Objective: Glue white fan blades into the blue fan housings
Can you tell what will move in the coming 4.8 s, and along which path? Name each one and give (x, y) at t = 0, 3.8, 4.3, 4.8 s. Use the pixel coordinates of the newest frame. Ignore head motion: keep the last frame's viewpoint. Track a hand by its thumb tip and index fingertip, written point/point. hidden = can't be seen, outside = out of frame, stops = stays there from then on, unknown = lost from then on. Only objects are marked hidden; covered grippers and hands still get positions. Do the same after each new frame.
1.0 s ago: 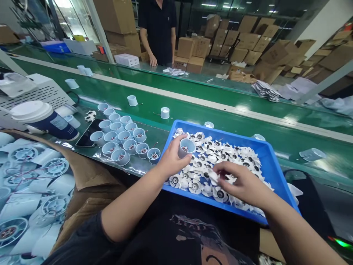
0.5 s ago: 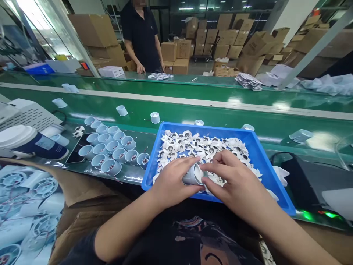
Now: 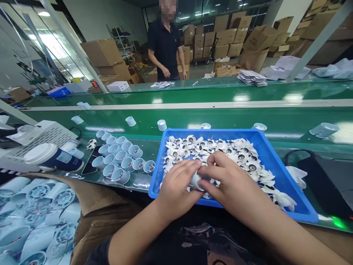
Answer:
light blue fan housing: (197, 180) (148, 129) stops
light blue fan housing: hidden (203, 166) (179, 159) (174, 161)
left hand: (202, 182)/(205, 164) (211, 179)/(205, 157) (193, 166)/(187, 152) (193, 167)/(186, 151)

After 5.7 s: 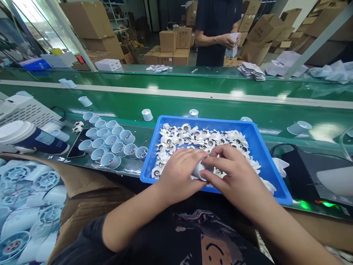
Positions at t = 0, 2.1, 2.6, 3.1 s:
light blue fan housing: (201, 169) (103, 102) (95, 81) (95, 81)
light blue fan housing: hidden hidden (124, 136) (128, 102)
white glue dispenser with green cap: (336, 181) hidden hidden outside
left hand: (207, 173)/(211, 157) (123, 113)/(125, 106) (121, 140)/(129, 132) (129, 104)/(130, 97)

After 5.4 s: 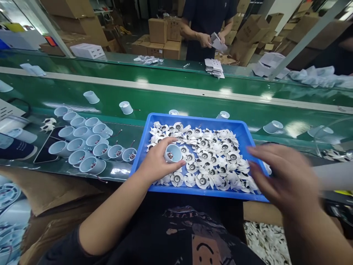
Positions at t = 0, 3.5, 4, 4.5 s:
light blue fan housing: (173, 154) (121, 108) stops
white glue dispenser with green cap: (335, 177) (335, 177) outside outside
right hand: (234, 157)/(233, 149) (270, 180)/(266, 171) outside unknown

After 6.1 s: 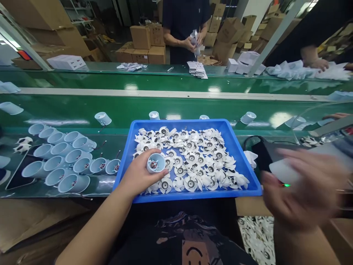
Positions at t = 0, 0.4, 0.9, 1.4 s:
light blue fan housing: (156, 163) (157, 166) (159, 166) (167, 171)
white fan blade: hidden hidden (206, 151) (189, 159)
left hand: (166, 169)/(160, 154) (165, 173)/(161, 157) (166, 179)/(159, 158) (174, 184)/(170, 157)

